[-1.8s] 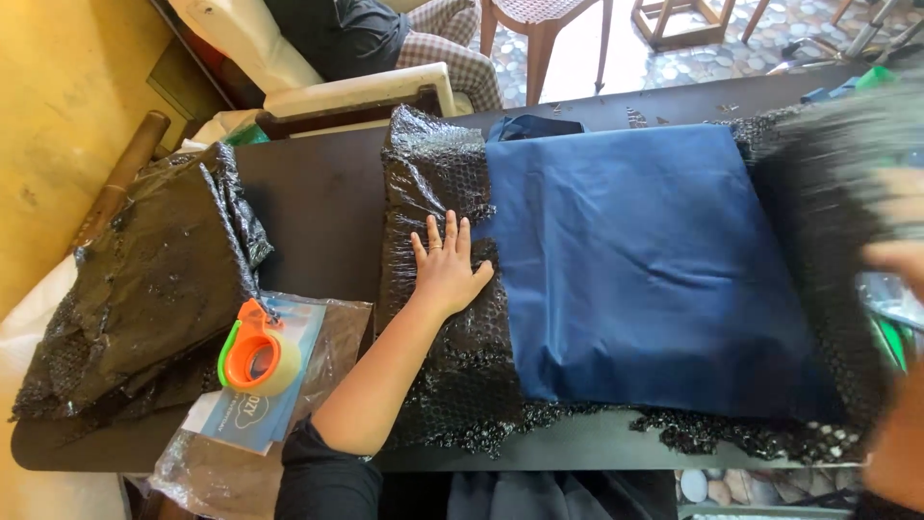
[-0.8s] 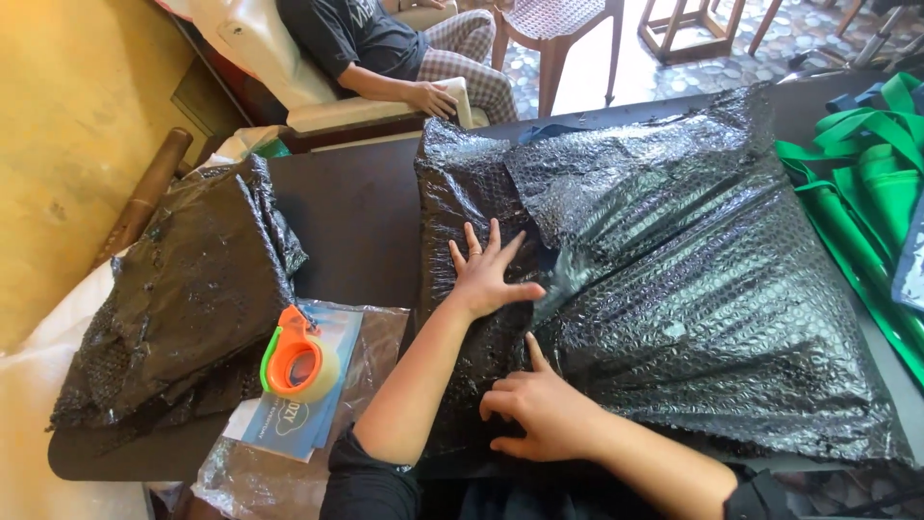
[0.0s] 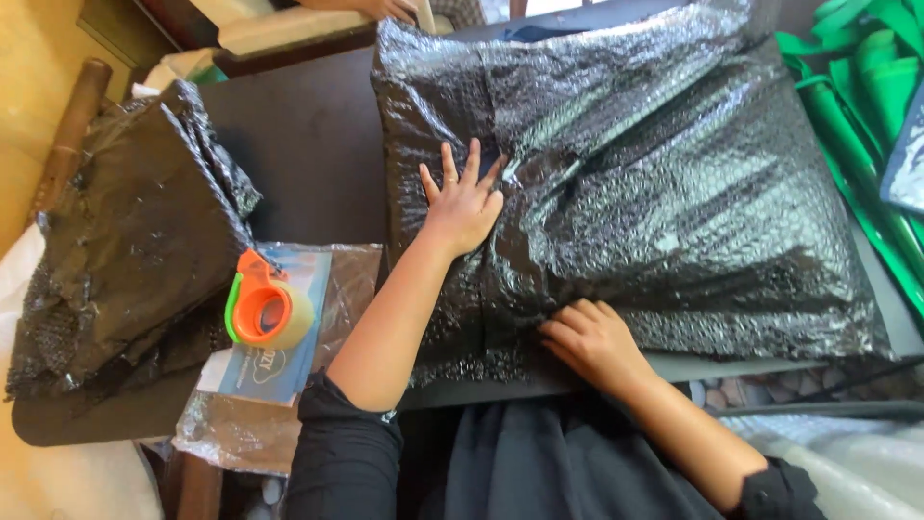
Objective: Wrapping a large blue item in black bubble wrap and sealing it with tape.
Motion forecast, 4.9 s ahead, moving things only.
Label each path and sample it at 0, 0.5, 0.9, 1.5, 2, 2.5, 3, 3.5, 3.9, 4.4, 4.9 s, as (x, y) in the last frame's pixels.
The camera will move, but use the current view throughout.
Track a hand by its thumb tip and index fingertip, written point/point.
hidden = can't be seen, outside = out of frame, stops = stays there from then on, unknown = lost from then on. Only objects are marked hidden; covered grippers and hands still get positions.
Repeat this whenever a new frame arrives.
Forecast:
black bubble wrap sheet: (621, 202) (617, 207) (618, 225) (631, 201) (628, 180) (625, 185) (626, 193) (622, 187) (611, 171) (595, 151) (596, 156)
left hand: (499, 196)/(504, 161) (519, 210)/(505, 172) (486, 187)/(469, 129) (497, 226)/(489, 160) (491, 206)/(501, 159) (442, 154)/(460, 135) (468, 187)/(447, 117) (493, 244)/(465, 181) (495, 242)/(466, 178) (490, 224)/(470, 173) (488, 220)/(472, 175)
right hand: (543, 340)/(545, 331) (560, 380)/(565, 377) (555, 152)/(554, 138) (530, 133)/(523, 139) (481, 153)/(476, 147) (461, 151)/(467, 113) (475, 168)/(465, 124) (474, 99)/(473, 69) (490, 79)/(489, 78) (481, 62)/(475, 66) (478, 58)/(484, 65)

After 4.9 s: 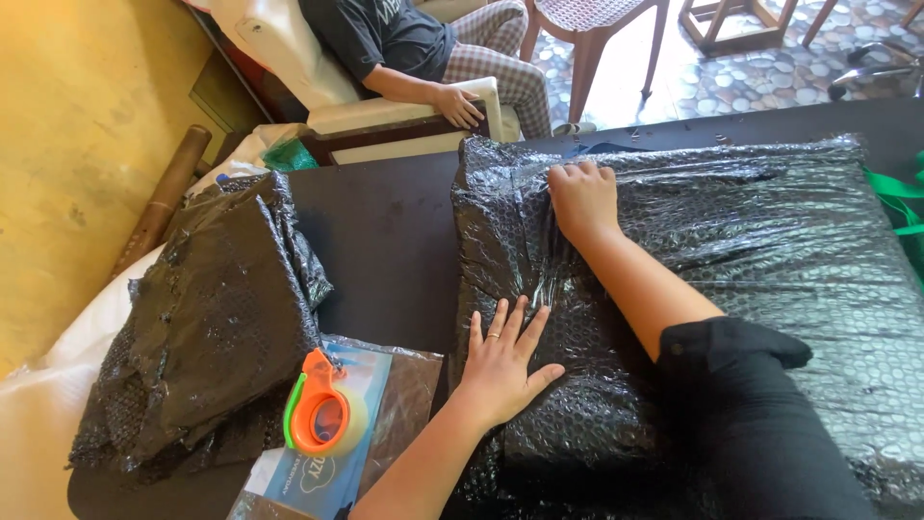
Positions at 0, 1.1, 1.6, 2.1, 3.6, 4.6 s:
black bubble wrap sheet: (679, 303) (700, 332) (702, 330) (702, 330) (714, 364) (669, 348)
left hand: (562, 364)/(545, 308) (524, 319)/(523, 276) (493, 324)/(516, 293) (503, 310)/(472, 262) (548, 348)/(536, 279) (541, 341)/(534, 277)
right hand: (555, 184)/(560, 192) (579, 305)/(582, 271) (590, 254)/(590, 245) (550, 325)/(544, 292) (543, 497)/(545, 495) outside

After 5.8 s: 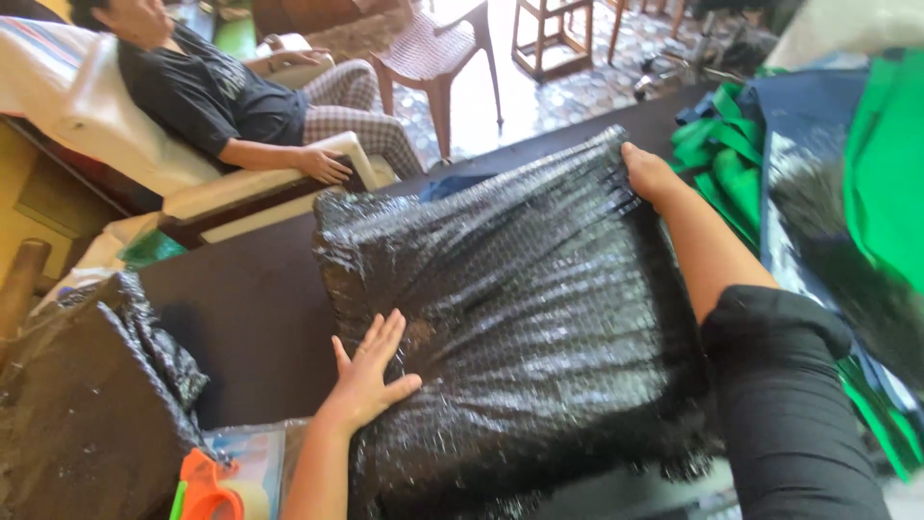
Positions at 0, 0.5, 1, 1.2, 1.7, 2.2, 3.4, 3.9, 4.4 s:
black bubble wrap sheet: (513, 325) (509, 318) (500, 320) (494, 304) (541, 318) (537, 338) (536, 327) (532, 323) (527, 327)
left hand: (420, 378)/(404, 317) (425, 379)/(410, 318) (423, 374)/(407, 316) (423, 373)/(406, 316) (429, 380)/(405, 318) (368, 397)/(350, 352) outside/(433, 456) outside/(417, 464) (259, 514)/(157, 504)
right hand: (625, 144)/(627, 150) (600, 133)/(611, 136) (585, 166)/(590, 167) (555, 125)/(567, 108) (438, 378)/(427, 335) (435, 383)/(420, 332) (433, 380)/(412, 329) (412, 368)/(416, 331) (415, 370)/(417, 330)

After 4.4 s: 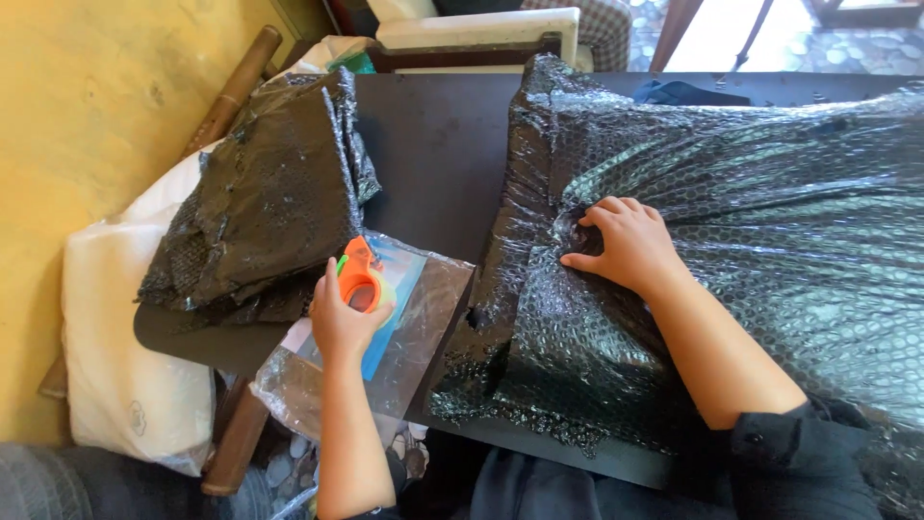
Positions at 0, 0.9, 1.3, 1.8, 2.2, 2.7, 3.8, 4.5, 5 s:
black bubble wrap sheet: (707, 274) (733, 269) (743, 265) stops
orange tape dispenser: (361, 283) (576, 269) (574, 278) (580, 289) (583, 293) (590, 292) (595, 294) (602, 312) (603, 313)
left hand: (392, 307)/(330, 259) (571, 317)/(550, 242) (579, 340)/(554, 254) (590, 342)/(558, 264) (595, 348)/(562, 274) (606, 359)/(587, 321) (609, 366)/(588, 340) (611, 375)/(589, 353) (613, 383)/(578, 356)
right hand: (568, 260)/(584, 226) (582, 241)/(584, 216) (610, 210)/(615, 184) (601, 248)/(624, 228) (605, 250)/(627, 247) (617, 245)/(639, 246) (681, 255)/(706, 264) (657, 212)/(689, 222) (639, 216)/(677, 220)

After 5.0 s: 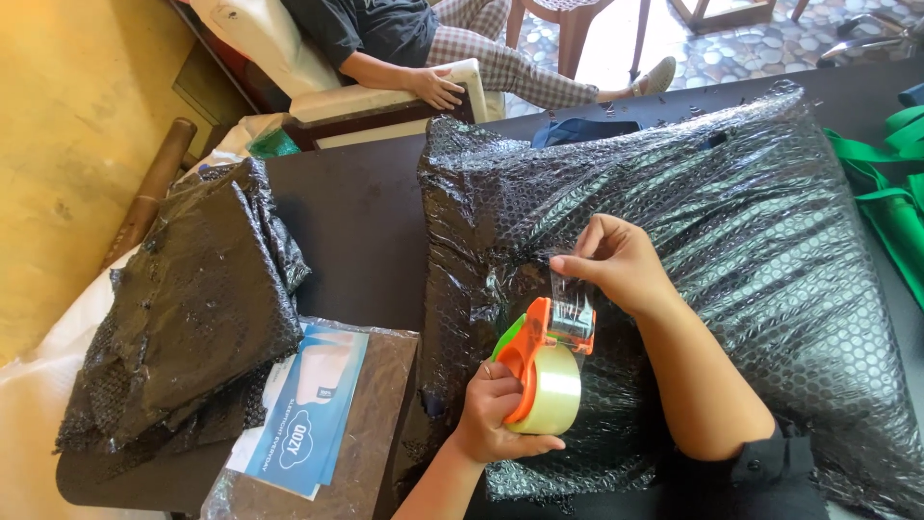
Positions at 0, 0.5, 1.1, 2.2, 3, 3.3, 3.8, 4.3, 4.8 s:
orange tape dispenser: (543, 368) (544, 377) (541, 379) (302, 376) stops
strip of clear tape: (569, 286) (549, 272) (554, 246) (543, 180) (541, 181) (524, 167) (507, 176) (498, 177) (491, 221)
left hand: (563, 445)/(527, 419) (573, 445)/(553, 403) (565, 448)/(535, 418) (351, 393)/(326, 404) (478, 307)/(489, 282) (474, 321)/(496, 280) (455, 306)/(466, 292) (495, 302)/(489, 252) (482, 310)/(483, 273)
right hand: (556, 262)/(590, 261) (555, 274)/(578, 273) (577, 252)/(580, 247) (526, 276)/(534, 199) (528, 263)/(531, 198) (500, 237)/(513, 171) (490, 248)/(500, 179) (492, 252)/(493, 182) (489, 243)/(493, 222)

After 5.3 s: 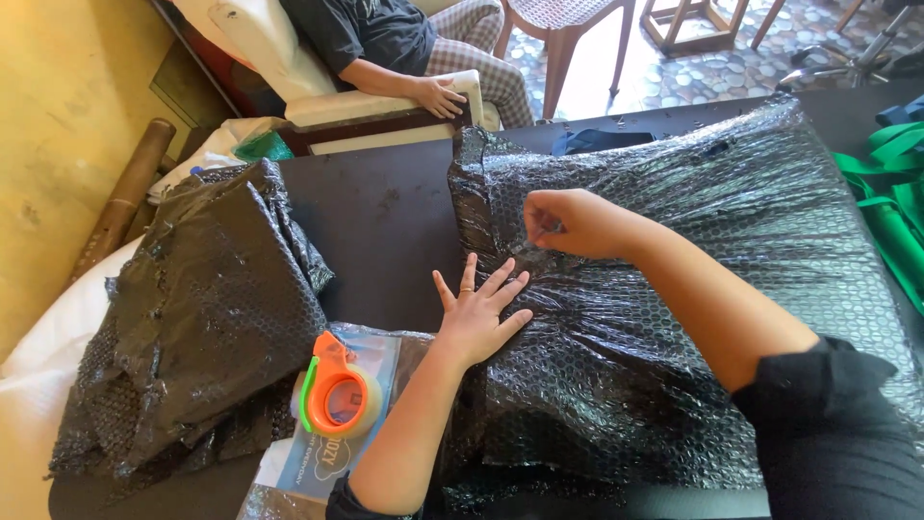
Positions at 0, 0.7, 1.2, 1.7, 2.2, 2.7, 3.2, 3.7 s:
black bubble wrap sheet: (679, 303) (662, 288) (665, 291) (663, 284) (668, 286) (679, 287) (690, 295) (702, 304)
strip of clear tape: (531, 231) (501, 242) (501, 238) (495, 245) (502, 249) stops
left hand: (529, 311)/(526, 277) (528, 311)/(525, 276) (527, 312)/(525, 279) (525, 313)/(525, 279) (530, 313)/(523, 282) (533, 310)/(528, 276) (542, 309)/(536, 272) (569, 310)/(533, 253)
right hand: (538, 242)/(533, 231) (517, 235)/(499, 235) (513, 247)/(512, 248) (516, 252)/(491, 250) (512, 277)/(496, 232) (512, 306)/(513, 246) (529, 309)/(532, 250) (686, 372)/(670, 295)

